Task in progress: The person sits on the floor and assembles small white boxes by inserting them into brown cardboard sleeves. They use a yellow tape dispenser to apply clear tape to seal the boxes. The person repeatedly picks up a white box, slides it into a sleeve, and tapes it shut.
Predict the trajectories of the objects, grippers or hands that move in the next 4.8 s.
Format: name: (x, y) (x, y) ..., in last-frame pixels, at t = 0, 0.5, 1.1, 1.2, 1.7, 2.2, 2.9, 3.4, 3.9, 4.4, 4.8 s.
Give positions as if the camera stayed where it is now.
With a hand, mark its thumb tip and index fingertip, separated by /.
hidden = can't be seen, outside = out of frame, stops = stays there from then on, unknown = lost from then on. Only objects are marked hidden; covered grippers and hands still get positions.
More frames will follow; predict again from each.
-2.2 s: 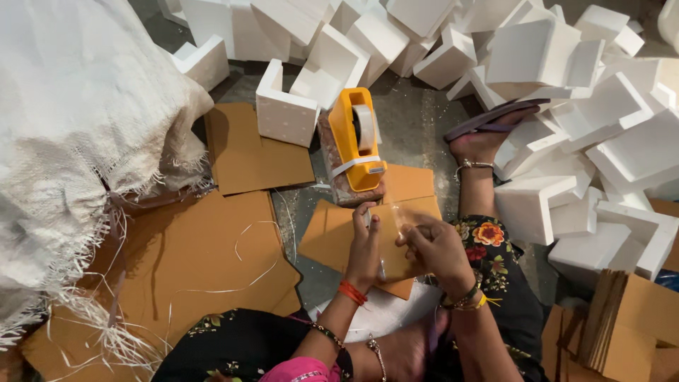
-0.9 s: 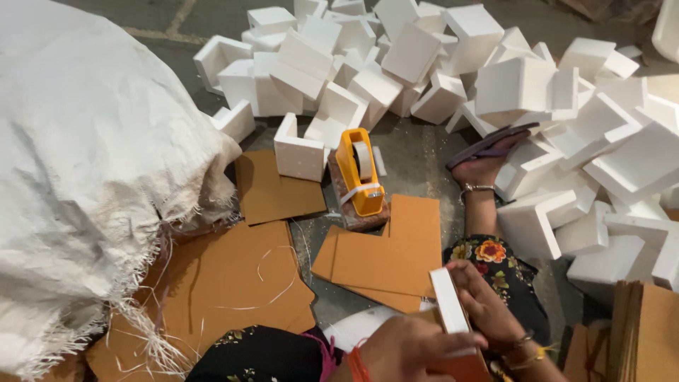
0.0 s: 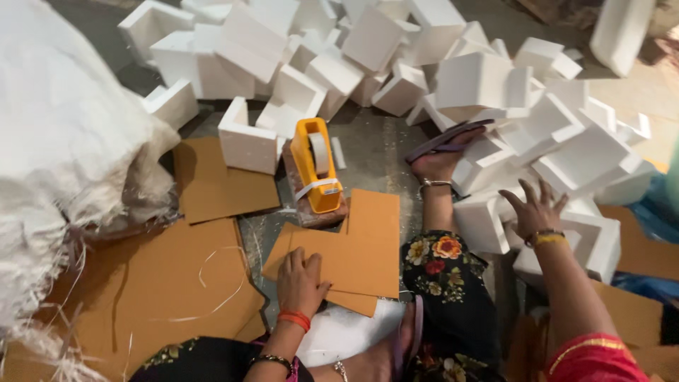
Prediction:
white foam corner piece: (486, 218) (387, 248) (371, 260) (369, 259) (370, 289) (376, 285) (340, 228) (340, 246) (359, 260) (347, 283) (326, 259)
small L-shaped brown cardboard: (221, 187) (221, 187) (221, 187) (221, 187) (213, 173) (226, 193) (333, 256) (336, 281) (362, 289) (344, 311) (330, 293)
large L-shaped brown cardboard: (350, 255) (336, 259) (302, 256) (302, 256) (302, 256) (302, 256) (302, 256) (302, 256) (302, 256) (356, 253) (329, 244)
left hand: (328, 283)/(317, 257) (318, 277)/(308, 246) (374, 266)/(343, 228) (366, 264)/(341, 227) (353, 276)/(351, 259) (355, 276)/(357, 251) (317, 260)/(325, 259) (341, 273)/(337, 245) (350, 278)/(338, 240) (322, 317)/(317, 267) (328, 265)/(314, 237)
right hand: (510, 220)/(505, 191) (409, 229)/(413, 209) (374, 244)/(375, 224) (371, 246)/(371, 225) (245, 211)/(222, 176) (269, 223)/(228, 189) (339, 317)/(323, 277) (384, 320)/(360, 292) (377, 328)/(373, 299) (407, 268)/(389, 256) (344, 236)/(348, 239)

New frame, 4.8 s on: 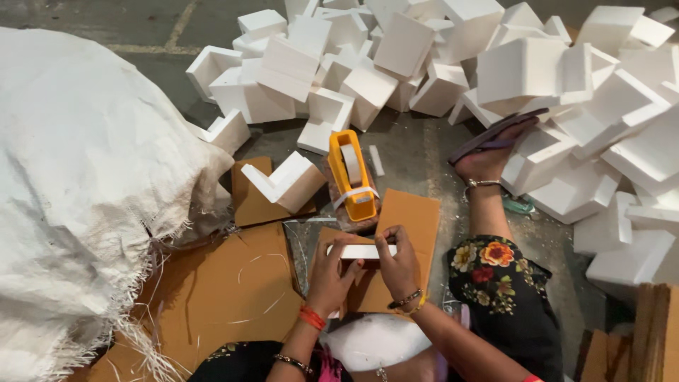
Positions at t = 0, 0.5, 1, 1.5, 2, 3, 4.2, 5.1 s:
white foam corner piece: (364, 257) (351, 254) (358, 247) (358, 238) (359, 237) (397, 279) (360, 246) (362, 241)
small L-shaped brown cardboard: (371, 289) (362, 283) (370, 281) (371, 273) (370, 271) (401, 309) (366, 286) (367, 283)
large L-shaped brown cardboard: (366, 242) (352, 240) hidden hidden hidden (395, 258) hidden hidden
large L-shaped brown cardboard: (412, 225) (405, 268) (405, 279) stops
left hand: (361, 262)/(347, 236) (353, 257)/(344, 243) (356, 250)/(350, 235) (358, 238)/(351, 225) (358, 239)/(350, 226) (370, 295)/(389, 278) (364, 250)/(362, 227) (359, 251)/(362, 224)
right hand: (377, 234)/(382, 237) (385, 218)/(391, 194) (391, 211)/(396, 195) (381, 181)/(377, 184) (385, 247)/(391, 265) (410, 254)/(401, 236) (366, 191)/(374, 196) (368, 207)/(367, 210)

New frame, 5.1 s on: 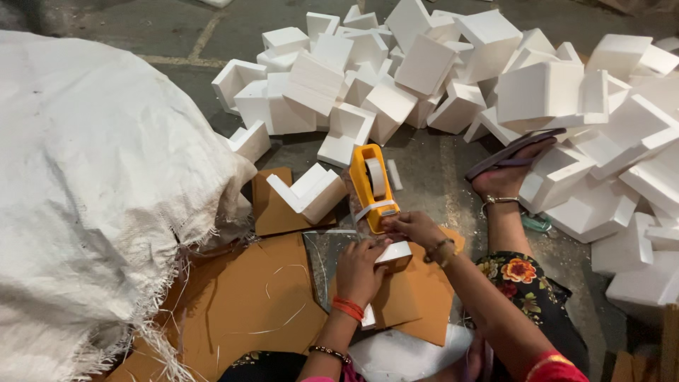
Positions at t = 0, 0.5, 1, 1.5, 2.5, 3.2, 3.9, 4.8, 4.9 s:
white foam corner piece: (388, 259) (423, 299) (382, 268) (392, 267) (393, 266) (443, 323) (405, 274) stops
small L-shaped brown cardboard: (396, 301) (430, 331) (401, 290) (399, 303) (398, 303) hidden hidden hidden hidden
large L-shaped brown cardboard: hidden (415, 276) hidden hidden hidden (435, 296) (425, 278) (427, 285) (426, 276)
left hand: (385, 268)/(389, 241) (422, 307)/(439, 301) (365, 267)/(356, 247) (393, 270)/(392, 249) (382, 269)/(390, 247) (425, 327)/(441, 315) (401, 274)/(372, 244) (406, 259)/(395, 247) (408, 259)/(395, 245)
right hand: (390, 224)/(388, 227) (438, 276)/(428, 264) (429, 261)/(429, 244) (390, 198)/(392, 202) (393, 229)/(393, 231) (460, 282)/(448, 268) (454, 275)/(450, 268) (416, 263)/(433, 235) (413, 263)/(428, 228)

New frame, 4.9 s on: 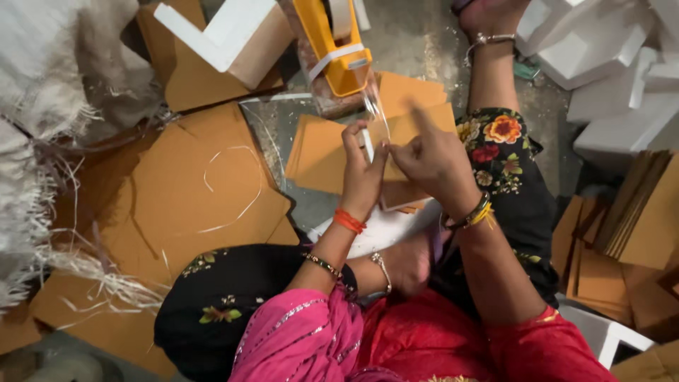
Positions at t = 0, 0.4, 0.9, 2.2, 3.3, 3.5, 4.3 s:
white foam corner piece: (382, 159) (390, 163) (429, 209) hidden hidden hidden hidden
white foam corner piece: (231, 38) (231, 38) (231, 38) (239, 112) (409, 170) (408, 168) (411, 143)
large L-shaped brown cardboard: (405, 161) (411, 170) (396, 189) hidden hidden hidden hidden
small L-shaped brown cardboard: (195, 76) (195, 76) (195, 76) (195, 76) (195, 76) (195, 76) (188, 50)
large L-shaped brown cardboard: (331, 154) (331, 154) (331, 154) (331, 154) (354, 146) (351, 149) (368, 139)
left hand: (385, 142)/(367, 125) (397, 149)/(373, 124) (448, 255)/(451, 186) (340, 159)/(323, 132) (344, 176)/(318, 140) (343, 151)/(314, 129) (383, 172)/(388, 140)
right hand: (393, 148)/(414, 100) (366, 92)/(374, 94) (448, 203)/(431, 159) (266, 153)/(238, 115) (432, 158)/(435, 129) (429, 154)/(431, 125) (261, 99)/(222, 44)

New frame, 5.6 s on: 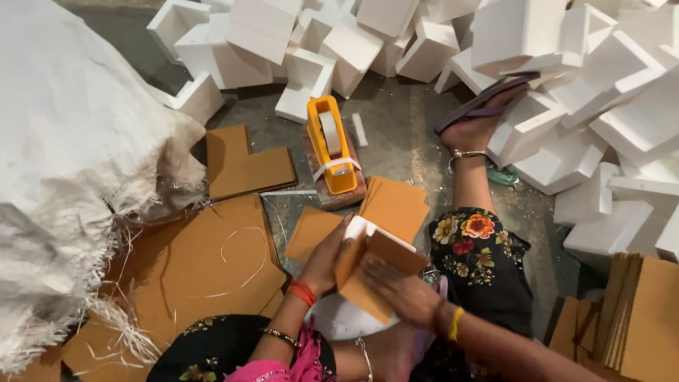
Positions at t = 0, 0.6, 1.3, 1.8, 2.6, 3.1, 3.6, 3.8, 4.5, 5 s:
white foam corner piece: (369, 236) (353, 243) (329, 232) (327, 223) (333, 228) (381, 270) (344, 227) (344, 224) (337, 216) (345, 221)
small L-shaped brown cardboard: (377, 274) (366, 275) (347, 267) (355, 256) (357, 260) (361, 254) (364, 248) (360, 257) (364, 251) (368, 254)
large L-shaped brown cardboard: (387, 214) (370, 233) (343, 214) hidden hidden (387, 249) hidden hidden hidden hidden
left hand: (352, 247)/(349, 221) (336, 257)/(327, 219) (335, 237)/(321, 207) (328, 229)/(324, 210) (321, 241)/(329, 213) (362, 288)/(375, 276) (290, 231)/(307, 224) (340, 230)/(336, 207) (336, 220)/(335, 200) (337, 230)/(343, 206)
right hand: (388, 295)/(366, 272) (420, 257)/(418, 260) (358, 202)/(355, 215) (359, 196)/(373, 213) (353, 195)/(356, 194) (402, 231)/(394, 223) (390, 219)/(391, 207) (374, 222)/(376, 206) (374, 221)/(379, 233) (355, 184)/(352, 186)

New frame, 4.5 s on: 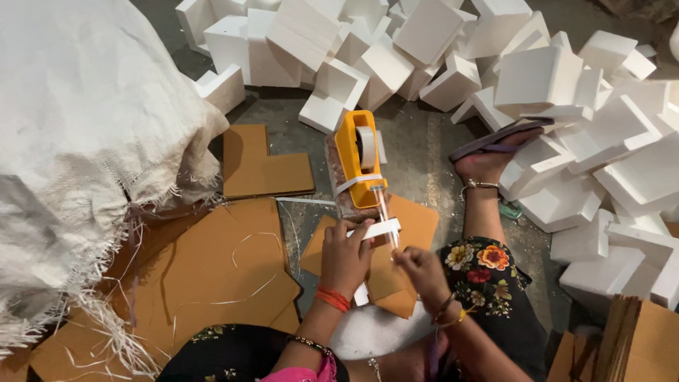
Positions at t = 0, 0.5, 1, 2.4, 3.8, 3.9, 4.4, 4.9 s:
white foam corner piece: (371, 238) (377, 243) (411, 286) (377, 235) (479, 331) (472, 319) (393, 283) (406, 274)
small L-shaped brown cardboard: (384, 274) (386, 279) (406, 313) (381, 272) (498, 365) (447, 339) hidden hidden
large L-shaped brown cardboard: hidden hidden (403, 267) hidden (469, 302) (454, 298) (399, 283) (412, 268)
left hand: (369, 241)/(372, 220) (367, 251)/(378, 227) (409, 303)/(427, 293) (372, 236)/(374, 217) (444, 331)/(449, 319) (424, 301)/(410, 269) (370, 255)/(365, 240) (389, 249)/(379, 235)
right hand: (397, 245)/(400, 257) (382, 205)/(375, 207) (422, 263)/(412, 259) (398, 245)/(406, 261) (498, 299)/(475, 268) (484, 292)/(465, 266) (380, 177)/(379, 178) (401, 261)/(422, 231)

